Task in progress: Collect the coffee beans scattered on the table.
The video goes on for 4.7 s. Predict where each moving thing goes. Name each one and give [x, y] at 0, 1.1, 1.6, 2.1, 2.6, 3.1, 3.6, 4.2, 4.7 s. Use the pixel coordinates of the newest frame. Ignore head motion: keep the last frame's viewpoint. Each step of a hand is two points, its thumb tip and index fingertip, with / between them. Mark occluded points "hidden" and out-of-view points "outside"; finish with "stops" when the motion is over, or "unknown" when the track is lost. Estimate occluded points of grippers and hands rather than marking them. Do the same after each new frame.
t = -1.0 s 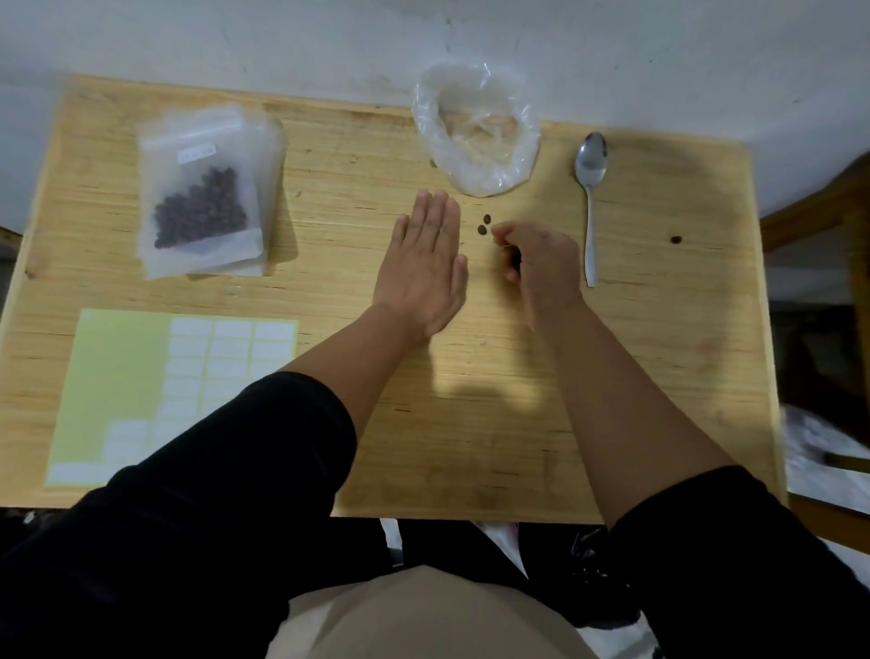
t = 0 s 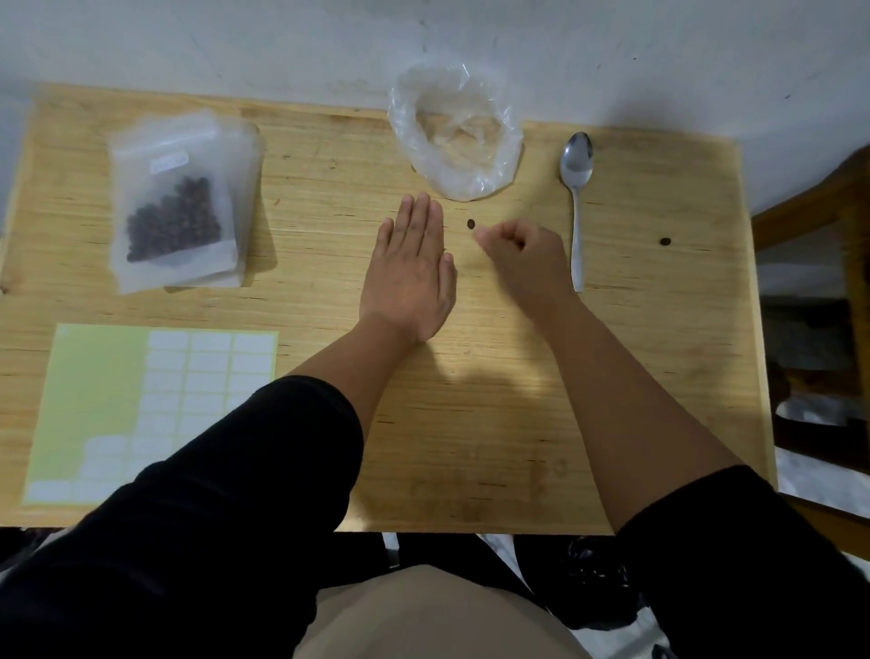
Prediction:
left hand: [445, 251]/[429, 200] [445, 251]/[429, 201] [462, 286]/[452, 232] [601, 348]/[610, 292] [636, 307]/[631, 251] [636, 306]/[634, 251] [642, 335]/[649, 286] [708, 517]/[717, 452] [695, 496]/[726, 451]
right hand: [476, 231]/[485, 247] [468, 233]/[474, 238] [524, 286]/[514, 306] [674, 342]/[639, 339] [681, 255]/[682, 241] [667, 241]/[663, 235] [684, 332]/[685, 333] [743, 556]/[741, 559] [720, 640]/[721, 619]

